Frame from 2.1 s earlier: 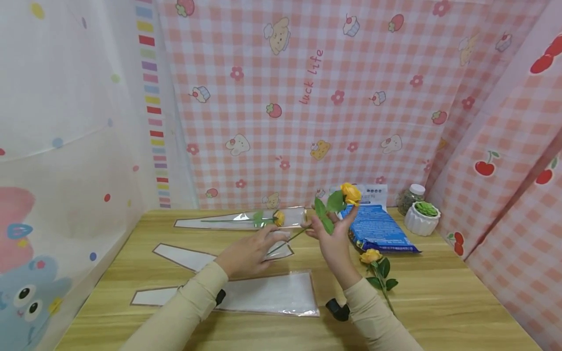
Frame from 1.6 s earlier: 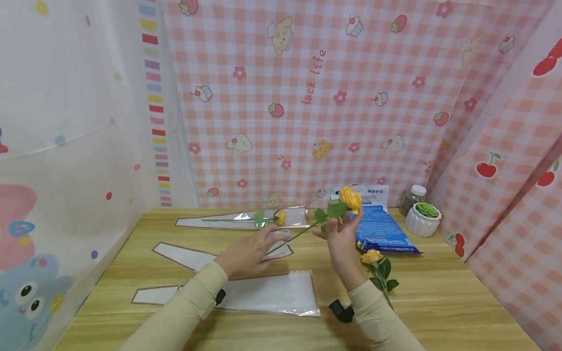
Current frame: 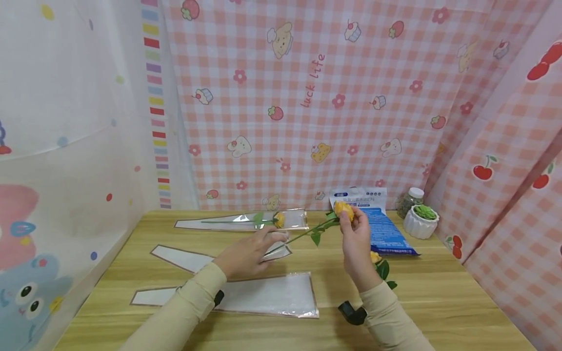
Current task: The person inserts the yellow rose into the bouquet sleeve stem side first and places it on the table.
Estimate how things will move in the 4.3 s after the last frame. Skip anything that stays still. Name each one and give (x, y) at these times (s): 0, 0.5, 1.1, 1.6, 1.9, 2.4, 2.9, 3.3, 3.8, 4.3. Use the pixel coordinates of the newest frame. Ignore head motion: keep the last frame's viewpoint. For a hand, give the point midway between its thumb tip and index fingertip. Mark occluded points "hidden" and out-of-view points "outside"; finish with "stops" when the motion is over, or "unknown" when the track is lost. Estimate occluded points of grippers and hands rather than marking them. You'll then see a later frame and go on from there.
yellow rose: (324, 225) (324, 226) (324, 229) (322, 231) (320, 234) (317, 234) (315, 234) (312, 236) (307, 238) (303, 240)
right hand: (344, 207) (343, 211) (343, 215) (340, 220) (337, 222) (334, 223) (332, 224) (329, 226) (323, 229) (321, 231)

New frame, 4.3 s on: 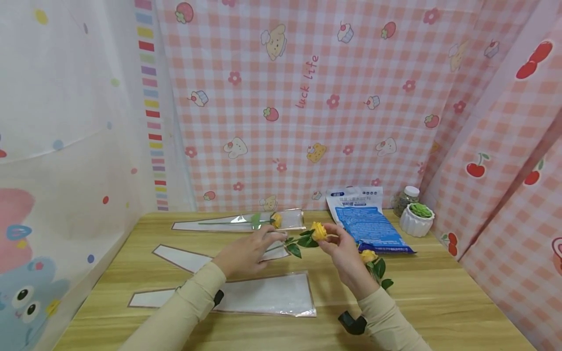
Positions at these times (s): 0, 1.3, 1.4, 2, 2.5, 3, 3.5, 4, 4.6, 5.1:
yellow rose: (299, 240) (296, 241) (295, 242) (293, 241) (296, 241) (294, 240) (294, 239) (294, 241) (292, 239) (287, 240)
clear bouquet sleeve: (211, 261) (212, 260) (212, 261) (211, 261) (212, 259) (224, 249) (229, 246) stops
left hand: (278, 246) (280, 246) (280, 246) (281, 247) (279, 243) (283, 239) stops
right hand: (317, 231) (312, 236) (312, 236) (311, 236) (313, 237) (311, 239) (311, 239) (314, 239) (310, 238) (304, 239)

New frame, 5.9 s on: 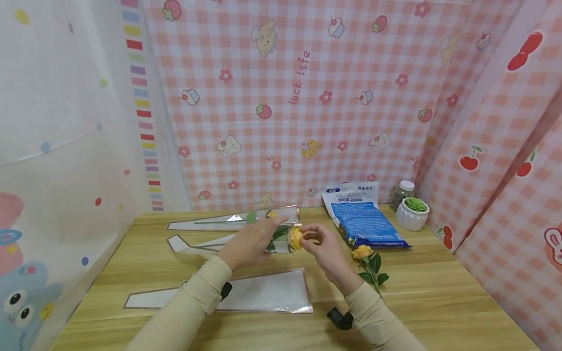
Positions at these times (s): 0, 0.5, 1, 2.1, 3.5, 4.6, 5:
yellow rose: (277, 238) (277, 233) (277, 242) (278, 250) (276, 247) (274, 253) (263, 244)
clear bouquet sleeve: (224, 243) (227, 233) (225, 246) (219, 261) (217, 260) (221, 257) (225, 246)
left hand: (278, 234) (277, 225) (280, 237) (286, 244) (284, 243) (286, 243) (266, 236)
right hand: (299, 233) (297, 229) (299, 232) (296, 238) (289, 235) (281, 246) (292, 237)

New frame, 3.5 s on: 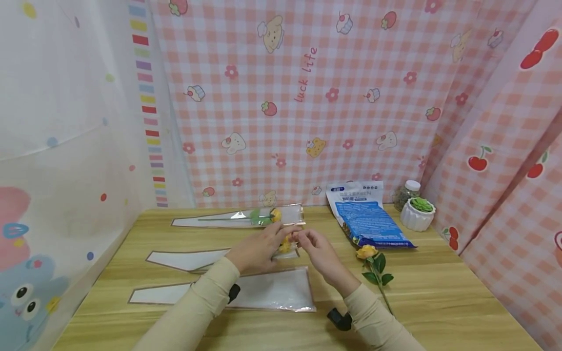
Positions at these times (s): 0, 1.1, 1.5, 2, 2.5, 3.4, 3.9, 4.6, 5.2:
yellow rose: (280, 246) (277, 251) (266, 242) stops
clear bouquet sleeve: (221, 257) (225, 255) (229, 244) (241, 243) stops
left hand: (288, 242) (290, 241) (270, 234) (239, 238) (222, 244) (211, 245) (202, 283) (200, 288) (200, 287)
right hand: (294, 234) (285, 244) (296, 235) (302, 232) (300, 232) (311, 239) (303, 280) (304, 277) (300, 262)

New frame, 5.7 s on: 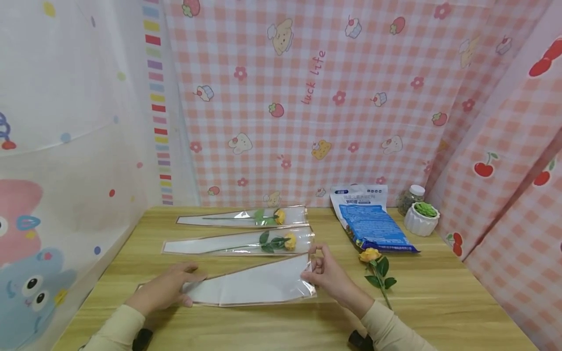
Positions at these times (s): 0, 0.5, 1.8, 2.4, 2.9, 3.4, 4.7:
clear bouquet sleeve: (241, 287) (241, 286) (252, 281) (221, 270) (220, 269) (219, 269) (197, 259)
left hand: (203, 285) (203, 286) (266, 275) (281, 276) (282, 279) (277, 284) (269, 253)
right hand: (302, 260) (297, 263) (283, 262) (283, 266) (283, 263) (286, 265) (344, 250)

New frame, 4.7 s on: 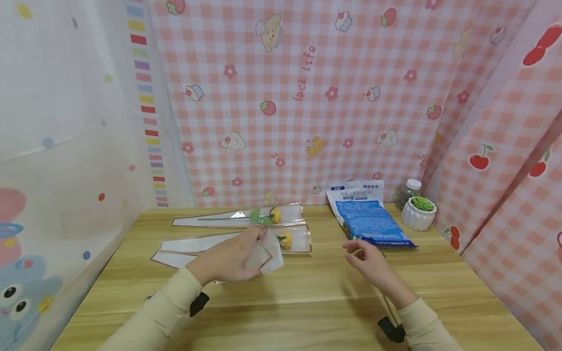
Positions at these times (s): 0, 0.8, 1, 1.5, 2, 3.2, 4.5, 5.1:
yellow rose: (376, 274) (376, 274) (375, 274) (380, 264) (389, 243) (398, 222) (366, 209) (359, 203)
clear bouquet sleeve: (191, 261) (192, 260) (195, 261) (201, 262) (202, 262) (206, 262) (209, 264) (212, 265)
left hand: (264, 252) (258, 257) (260, 259) (263, 265) (263, 266) (267, 266) (274, 264) (278, 264)
right hand: (340, 248) (372, 256) (373, 265) (377, 262) (381, 244) (393, 216) (364, 202) (357, 197)

